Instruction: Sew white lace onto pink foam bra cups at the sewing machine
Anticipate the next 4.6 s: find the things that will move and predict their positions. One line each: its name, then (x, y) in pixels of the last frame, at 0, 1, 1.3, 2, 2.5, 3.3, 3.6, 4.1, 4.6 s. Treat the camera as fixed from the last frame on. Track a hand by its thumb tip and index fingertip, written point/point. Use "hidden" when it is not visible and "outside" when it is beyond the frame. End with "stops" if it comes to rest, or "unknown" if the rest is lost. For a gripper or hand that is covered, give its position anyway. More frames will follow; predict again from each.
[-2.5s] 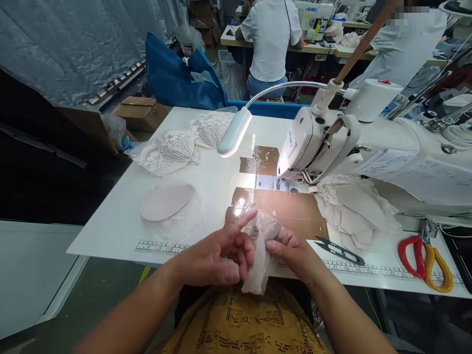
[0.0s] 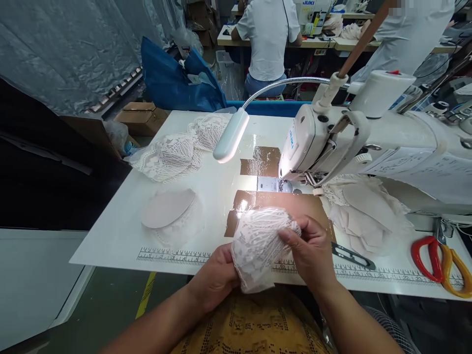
pink foam bra cup with white lace: (261, 246) (254, 261) (256, 263) (244, 222) (256, 190) (258, 185) (258, 185) (254, 186) (264, 224)
left hand: (255, 276)/(259, 269) (244, 251)/(241, 241) (260, 241)/(261, 245) (224, 194)/(223, 204) (281, 209)/(275, 214) (279, 194)/(280, 195) (276, 191)/(276, 191) (261, 198)/(271, 197) (272, 212)/(279, 207)
right hand: (278, 231)/(288, 240) (263, 240)/(268, 248) (263, 237)/(264, 236) (293, 223)/(289, 220) (295, 205)/(283, 208) (293, 204)/(280, 199) (296, 207)/(278, 196) (296, 209)/(281, 198) (295, 209)/(280, 200)

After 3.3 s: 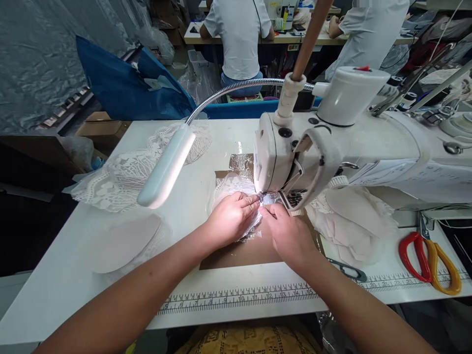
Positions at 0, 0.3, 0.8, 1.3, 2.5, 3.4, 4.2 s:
pink foam bra cup with white lace: (236, 203) (236, 202) (231, 204) (245, 249) (234, 228) (231, 227) (230, 223)
left hand: (259, 212)/(261, 210) (256, 208)/(257, 206) (239, 218)/(252, 214) (252, 235)/(261, 226) (252, 229)/(247, 234) (249, 240)/(265, 235) (251, 237)/(264, 229)
right hand: (277, 219)/(263, 213) (280, 222)/(260, 211) (280, 225)/(263, 214) (278, 226)/(262, 217) (283, 225)/(269, 219) (289, 249)/(267, 243) (284, 244)/(268, 243)

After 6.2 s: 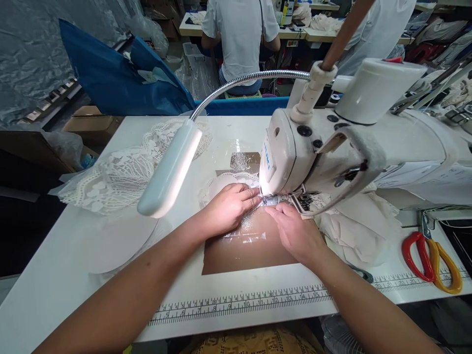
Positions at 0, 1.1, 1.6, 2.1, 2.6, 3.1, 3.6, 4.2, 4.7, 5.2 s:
pink foam bra cup with white lace: (232, 198) (238, 222) (239, 212) (239, 203) (236, 200) (237, 202) (238, 201) (236, 200) (235, 200) (235, 197)
left hand: (246, 206)/(264, 199) (258, 224)/(265, 211) (257, 220)/(266, 209) (258, 213)/(263, 206) (258, 226)/(263, 214) (258, 221)/(266, 212) (259, 223)/(265, 211) (260, 219)/(264, 214) (260, 221)/(264, 218) (258, 220)/(264, 218)

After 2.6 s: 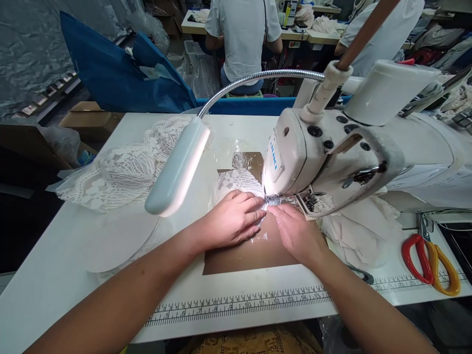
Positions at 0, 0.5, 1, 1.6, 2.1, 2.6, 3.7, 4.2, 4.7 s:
pink foam bra cup with white lace: (237, 200) (239, 201) (239, 201) (238, 200) (237, 200) (236, 196) (225, 192) (222, 185) (222, 185)
pink foam bra cup with white lace: (124, 244) (124, 244) (124, 244) (124, 244) (124, 244) (124, 244) (124, 244) (176, 332) (252, 249)
left hand: (260, 226)/(265, 214) (260, 221)/(268, 212) (262, 223)/(267, 211) (263, 219)/(266, 214) (262, 221)/(266, 218) (260, 220)/(266, 218) (205, 194)/(213, 180) (170, 298)/(174, 280) (250, 208)/(253, 205)
right hand: (281, 219)/(267, 207) (281, 219)/(266, 207) (284, 220)/(269, 208) (283, 223)/(267, 212) (279, 218)/(265, 206) (282, 222)/(265, 209) (276, 225)/(268, 216) (279, 224)/(268, 216) (273, 236)/(270, 240)

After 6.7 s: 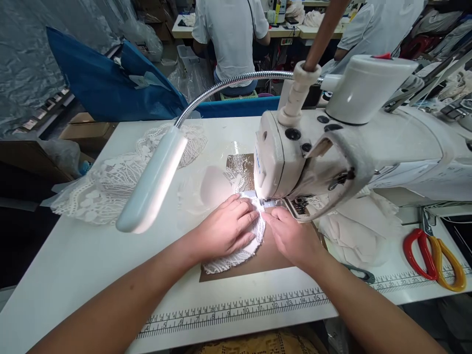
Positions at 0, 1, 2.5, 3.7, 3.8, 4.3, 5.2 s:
pink foam bra cup with white lace: (235, 234) (236, 224) (233, 213) (232, 210) stops
left hand: (253, 234)/(262, 218) (252, 222)/(264, 213) (252, 228)/(257, 222) (254, 238)/(263, 224) (253, 238)/(263, 226) (251, 239)/(262, 231) (252, 228)/(250, 228)
right hand: (279, 223)/(262, 218) (278, 221)/(263, 211) (281, 228)/(260, 221) (279, 235)/(261, 230) (277, 237)/(261, 235) (280, 237)/(262, 235) (282, 234)/(267, 233)

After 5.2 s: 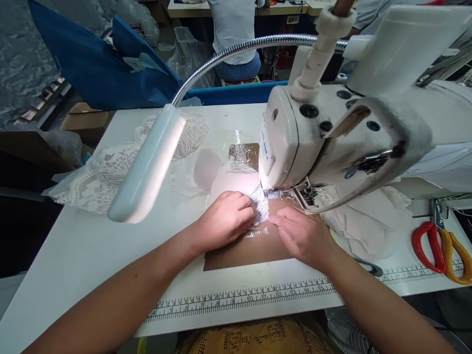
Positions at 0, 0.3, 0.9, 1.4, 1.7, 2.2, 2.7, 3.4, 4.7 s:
pink foam bra cup with white lace: (237, 198) (237, 197) (238, 199) (238, 199) (237, 197) (236, 189) (233, 186) (243, 216) (242, 215)
left hand: (256, 219)/(253, 219) (255, 219)/(256, 217) (258, 231)/(265, 222) (258, 230)/(265, 221) (258, 220)/(266, 209) (256, 212)/(265, 204) (254, 203)/(263, 197) (262, 234)/(263, 217) (259, 225)/(267, 212)
right hand: (287, 225)/(270, 224) (282, 231)/(267, 227) (280, 235)/(265, 230) (286, 226)/(269, 222) (284, 228)/(270, 227) (283, 218)/(266, 208) (284, 214)/(266, 202) (290, 216)/(277, 214) (288, 234)/(279, 239)

